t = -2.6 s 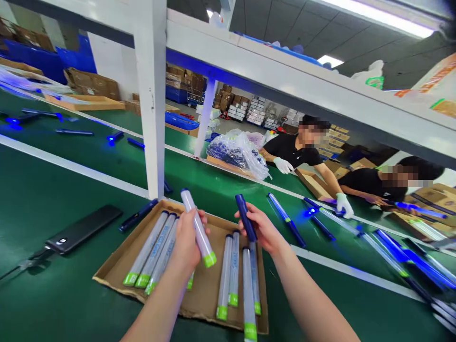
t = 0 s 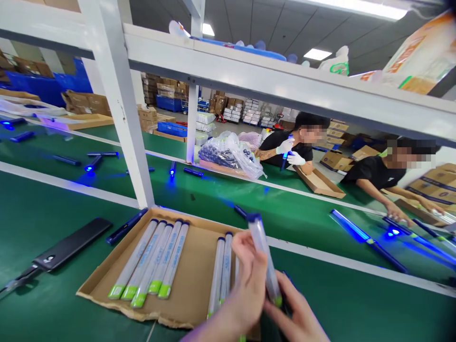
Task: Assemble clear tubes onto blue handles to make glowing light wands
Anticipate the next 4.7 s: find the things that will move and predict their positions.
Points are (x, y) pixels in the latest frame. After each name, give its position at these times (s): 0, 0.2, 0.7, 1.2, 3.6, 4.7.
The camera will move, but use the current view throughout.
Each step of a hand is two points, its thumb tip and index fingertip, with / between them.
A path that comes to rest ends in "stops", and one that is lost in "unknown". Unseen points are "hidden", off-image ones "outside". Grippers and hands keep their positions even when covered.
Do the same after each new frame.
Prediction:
clear tube with green band: (264, 259) (270, 199) (277, 216) (277, 216) hidden hidden
blue handle: (284, 312) (287, 227) (303, 241) (303, 241) hidden hidden
clear tube with green band: (217, 276) (217, 287) (212, 251) hidden (267, 196) (280, 209)
blue handle: (241, 212) (241, 212) (264, 215) outside (280, 231) (298, 236)
clear tube with green band: (175, 258) (175, 258) (175, 258) (175, 258) (169, 258) (191, 241)
blue handle: hidden hidden hidden hidden (199, 194) (235, 271)
left hand: (258, 250)/(257, 242) (227, 255)/(227, 241) (217, 240)/(217, 232) unknown
right hand: (268, 285)/(268, 258) (271, 216)/(274, 211) (260, 216)/(262, 213) (253, 331)/(242, 304) (268, 214)/(270, 211) (235, 275)/(233, 258)

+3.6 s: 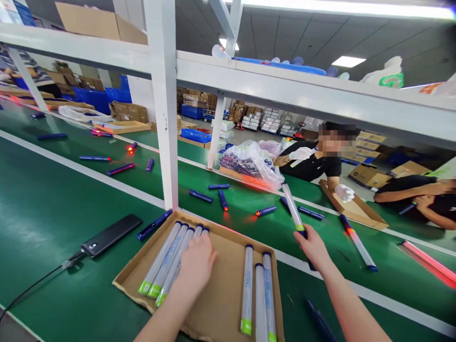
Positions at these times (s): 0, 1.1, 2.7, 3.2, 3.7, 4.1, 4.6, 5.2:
clear tube with green band: (293, 209) (313, 227) (313, 227) hidden hidden hidden hidden hidden
blue handle: (309, 251) (336, 261) (336, 261) hidden hidden hidden hidden hidden
clear tube with green band: (195, 261) (220, 249) (279, 280) (281, 233) (281, 215) (282, 206) (274, 211) (274, 211)
blue handle: (223, 199) (269, 289) outside (294, 282) (288, 244) (285, 229) (295, 236) (320, 256)
clear tube with green band: (194, 257) (194, 257) (194, 257) (194, 257) (194, 257) (204, 262) (213, 241) (258, 259)
blue handle: hidden hidden (218, 211) (218, 211) (218, 211) (218, 211) (263, 244) outside
left hand: (216, 249)/(214, 243) (225, 227)/(222, 230) (277, 252)/(278, 267) (305, 263)/(321, 262) (255, 242)/(255, 235) (209, 261)/(213, 251) (214, 216)/(217, 213) (246, 226)/(250, 224)
right hand: (293, 229)/(295, 226) (260, 292)/(257, 272) outside/(283, 328) unknown

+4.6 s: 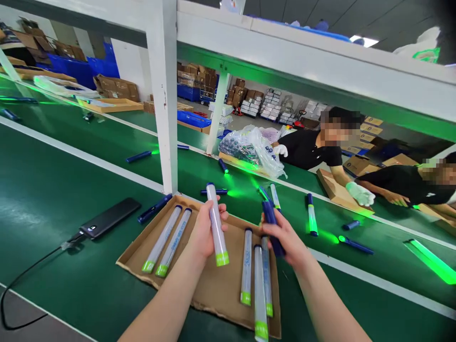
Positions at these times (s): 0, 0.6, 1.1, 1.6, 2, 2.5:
blue handle: (293, 221) (322, 239) stops
clear tube with green band: (217, 225) (251, 235) (246, 239) (245, 239) (244, 242) (238, 247)
blue handle: (273, 228) outside outside outside outside outside
left hand: (217, 200)/(219, 198) (250, 210)/(253, 208) (234, 208)/(253, 215) (230, 207)/(246, 214) (231, 211)/(246, 220) (219, 216)/(237, 223)
right hand: (257, 219)/(256, 216) (281, 335)/(270, 297) outside/(264, 304) outside/(271, 308) outside/(265, 304) outside/(262, 306)

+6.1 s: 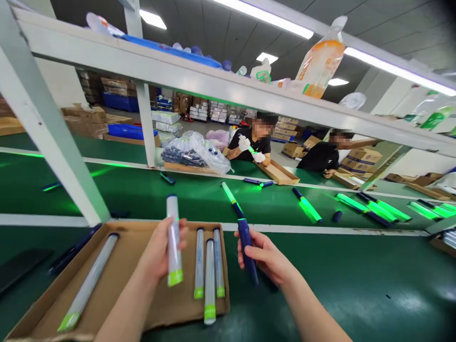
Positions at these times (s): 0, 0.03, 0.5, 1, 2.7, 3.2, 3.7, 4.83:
clear tube with green band: (173, 239) (179, 239) (182, 254) (176, 253) (177, 258) (166, 235) (186, 252) (178, 247)
blue handle: (248, 251) (245, 262) outside (203, 335) (195, 339) (204, 334) (211, 329) (198, 306)
left hand: (176, 219)/(180, 222) (179, 216)/(184, 219) (175, 222)/(181, 224) (179, 218)/(180, 228) (179, 228)/(179, 236) (146, 207)/(160, 213) (186, 214)/(187, 230) (174, 220)/(180, 224)
right hand: (243, 249)/(235, 236) (242, 257)/(232, 243) outside/(216, 296) (213, 341)/(213, 298) outside/(200, 297) unknown

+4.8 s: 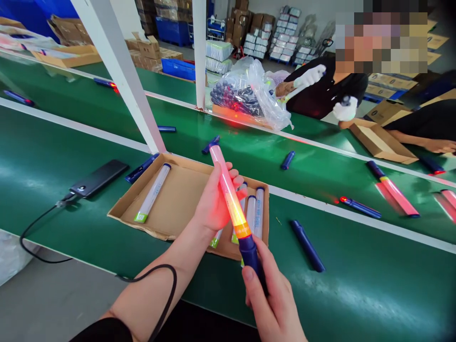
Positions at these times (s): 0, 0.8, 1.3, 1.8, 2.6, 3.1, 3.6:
clear tube with green band: (229, 191) (244, 201) (267, 208) (294, 217) (376, 168) stops
blue handle: (254, 266) (268, 291) (293, 284) (317, 277) (391, 201) stops
clear tube with green band: (219, 233) (219, 233) (219, 233) (219, 233) (221, 180) (231, 177) (232, 189)
blue handle: (211, 144) (211, 144) (211, 144) (211, 144) (295, 164) (271, 287) (259, 269)
left hand: (223, 159)/(229, 167) (237, 165)/(241, 179) outside/(429, 335) (286, 201)/(304, 212) (222, 166)/(221, 160) (222, 152)/(228, 158) (229, 158)/(231, 167)
right hand: (247, 269)/(248, 240) (249, 282)/(248, 251) unknown

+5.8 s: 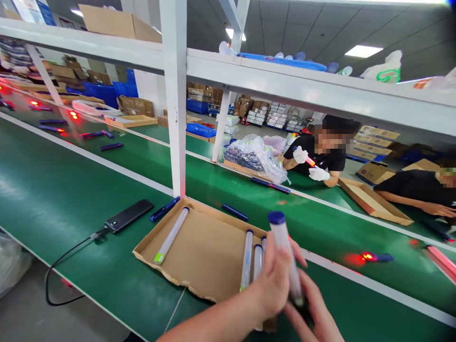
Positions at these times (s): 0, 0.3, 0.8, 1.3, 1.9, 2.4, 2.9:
clear tube with green band: (286, 256) (291, 197) (343, 245) stops
blue handle: (305, 313) (307, 222) (372, 273) stops
clear tube with green band: (247, 261) (248, 260) (231, 246) (265, 239) (265, 246) (259, 245) (257, 244)
blue handle: (234, 212) (234, 212) (267, 210) (290, 331) (286, 335) (277, 319) (270, 313)
left hand: (288, 249)/(296, 250) (247, 255)/(244, 243) (240, 240)/(240, 236) (259, 210)/(260, 217) (273, 222)/(258, 228) (264, 224)/(253, 233) (259, 222)/(251, 232)
right hand: (286, 283)/(284, 260) (290, 210)/(294, 207) (257, 212)/(258, 210) (273, 317)/(262, 297) (272, 324)/(263, 302) (268, 320)/(262, 303) (256, 311)/(256, 295)

